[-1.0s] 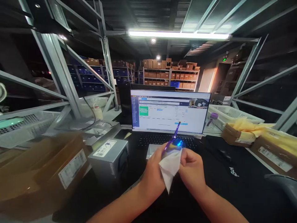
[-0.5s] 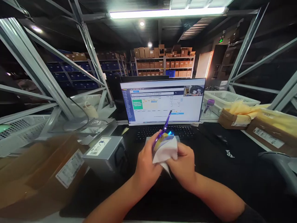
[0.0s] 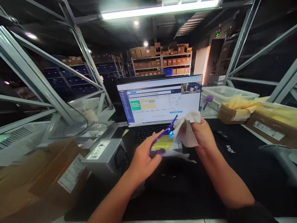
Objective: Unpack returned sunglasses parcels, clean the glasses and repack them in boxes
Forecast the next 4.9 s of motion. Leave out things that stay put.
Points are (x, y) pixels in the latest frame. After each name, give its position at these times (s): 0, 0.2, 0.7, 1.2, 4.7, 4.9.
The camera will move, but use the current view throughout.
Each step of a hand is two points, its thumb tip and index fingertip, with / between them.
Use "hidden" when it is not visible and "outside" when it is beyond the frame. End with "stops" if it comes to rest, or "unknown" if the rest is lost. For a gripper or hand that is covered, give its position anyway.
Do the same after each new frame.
purple sunglasses with mirrored lens: (163, 141) (155, 137) (165, 135) (160, 140) (158, 150) (159, 147)
white cleaning cloth: (188, 129) (184, 123) (166, 155) (187, 124) (173, 150) (163, 153)
left hand: (156, 152)/(161, 133) (152, 148)/(153, 131) (164, 151)/(162, 133) (151, 152)/(160, 131) (149, 149)/(154, 140) (155, 150)/(160, 144)
right hand: (184, 120)/(185, 120) (183, 120)/(185, 123) (169, 149)/(178, 153) (188, 120)/(190, 119) (174, 148)/(180, 153) (164, 151)/(171, 156)

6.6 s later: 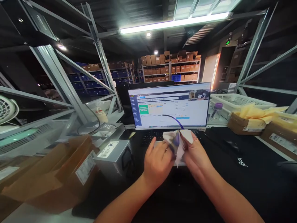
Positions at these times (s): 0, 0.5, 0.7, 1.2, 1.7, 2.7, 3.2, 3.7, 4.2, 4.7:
purple sunglasses with mirrored lens: (175, 140) (176, 141) (182, 146) (144, 127) (143, 122) (241, 131) (231, 132) (238, 132) (227, 136) (238, 131)
white cleaning cloth: (180, 142) (181, 139) (193, 130) (195, 136) stops
white pouch with blue drawstring: hidden hidden hidden hidden hidden hidden hidden hidden (179, 181) (189, 191)
left hand: (170, 153)/(173, 152) (170, 153)/(173, 152) (172, 152)/(173, 153) (155, 140)/(149, 137) (163, 149)/(153, 130) (196, 176)/(196, 173) (200, 178)/(196, 173) (201, 170)/(202, 172) (181, 161)/(180, 153) (169, 177)/(186, 187)
right hand: (179, 134)/(183, 139) (181, 131)/(184, 134) (190, 121)/(193, 123) (188, 131)/(186, 127) (175, 143)/(170, 142) (247, 147)/(240, 145) (240, 149)/(232, 146) (246, 149)/(238, 147) (244, 161)/(234, 159) (251, 158)/(246, 158)

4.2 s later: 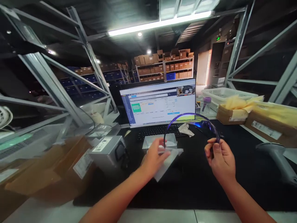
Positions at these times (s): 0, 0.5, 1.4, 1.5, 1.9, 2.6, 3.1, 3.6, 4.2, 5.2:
purple sunglasses with mirrored lens: (202, 124) (211, 118) (204, 121) (204, 121) (196, 125) (194, 130) (174, 147) (175, 146) (190, 142) (193, 138)
translucent lens protector strip: (171, 151) (171, 151) (171, 151) (165, 150) (161, 152) (163, 152) (152, 158) (160, 160) (191, 150) (193, 145)
white pouch with blue drawstring: (165, 166) (174, 174) (171, 171) (166, 158) hidden hidden hidden hidden hidden (151, 160)
left hand: (166, 149)/(165, 143) (157, 165)/(171, 171) (161, 167)/(166, 166) (157, 160)/(157, 156) (157, 156)/(156, 157) (162, 157)/(160, 164) (153, 145)/(158, 149) (159, 150)/(159, 153) (164, 149)/(167, 141) (130, 170)/(137, 164)
right hand: (214, 142)/(209, 143) (220, 139)/(218, 141) (217, 139)/(213, 141) (216, 140)/(213, 142) (209, 145)/(208, 148) (208, 150)/(206, 154) (197, 157)/(196, 161) (195, 154)/(192, 155) (205, 142)/(203, 143) (205, 139)/(204, 140)

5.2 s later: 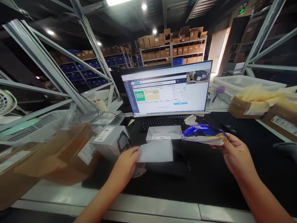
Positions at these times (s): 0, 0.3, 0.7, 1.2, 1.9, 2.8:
purple sunglasses with mirrored lens: (203, 133) (193, 139) (187, 142) (176, 155) (174, 163) hidden
translucent lens protector strip: (203, 141) (194, 146) (189, 149) (178, 160) (177, 171) hidden
white pouch with blue drawstring: (155, 152) (155, 152) (150, 152) (136, 161) (135, 178) (156, 159)
left hand: (134, 161)/(141, 155) (166, 156)/(163, 152) (161, 154)/(162, 159) (156, 155)/(159, 161) (162, 163)/(164, 169) (188, 165)/(189, 169)
right hand: (220, 136)/(216, 135) (208, 141)/(204, 140) (202, 144)/(198, 144) (188, 158)/(184, 156) (184, 164)/(179, 166) (190, 166)/(184, 166)

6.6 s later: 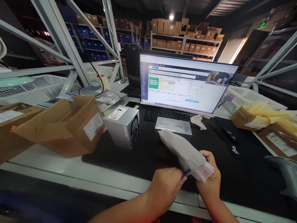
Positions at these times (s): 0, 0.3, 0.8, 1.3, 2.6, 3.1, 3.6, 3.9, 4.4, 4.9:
white pouch with blue drawstring: (186, 154) (173, 149) (180, 155) (191, 149) (200, 159) (170, 165) (178, 163) (178, 164) (178, 164) hidden
black zippered glasses case: hidden hidden (179, 160) (179, 160) (173, 163) (175, 171) (178, 172) (180, 169) (189, 165) (188, 168)
left hand: (185, 180)/(183, 183) (192, 201)/(184, 202) (158, 169)/(152, 179) (176, 153)/(174, 162) (168, 184)/(175, 184) (175, 187)/(172, 175) (163, 179)/(166, 174) (166, 174)/(170, 163) (171, 173)/(177, 153) (167, 170)/(180, 155)
right hand: (196, 163)/(196, 161) (188, 159)/(186, 160) (226, 151)/(223, 151) (247, 152)/(247, 148) (196, 169)/(195, 154) (177, 174)/(165, 159) (198, 177)/(191, 162) (190, 186)/(187, 161) (200, 183)/(194, 169) (200, 177)/(196, 169)

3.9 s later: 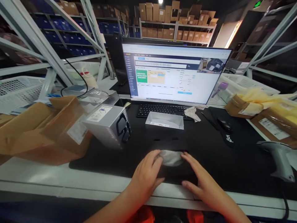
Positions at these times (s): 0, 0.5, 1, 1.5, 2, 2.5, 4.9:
black zippered glasses case: (172, 167) (181, 163) (181, 165) (179, 162) (172, 172) (152, 155) (221, 165)
shallow silver box tray: (165, 121) (165, 121) (165, 121) (165, 121) (165, 121) (165, 121) (167, 156)
left hand: (159, 172)/(163, 161) (164, 171)/(170, 150) (160, 168)/(173, 152) (162, 167)/(171, 148) (163, 172)/(166, 162) (159, 171)/(144, 142) (156, 170)/(159, 174)
right hand: (184, 182)/(181, 157) (194, 178)/(187, 164) (195, 170)/(191, 163) (194, 165)/(197, 169) (162, 162)/(170, 169) (172, 167)/(168, 178) (260, 169)/(250, 142)

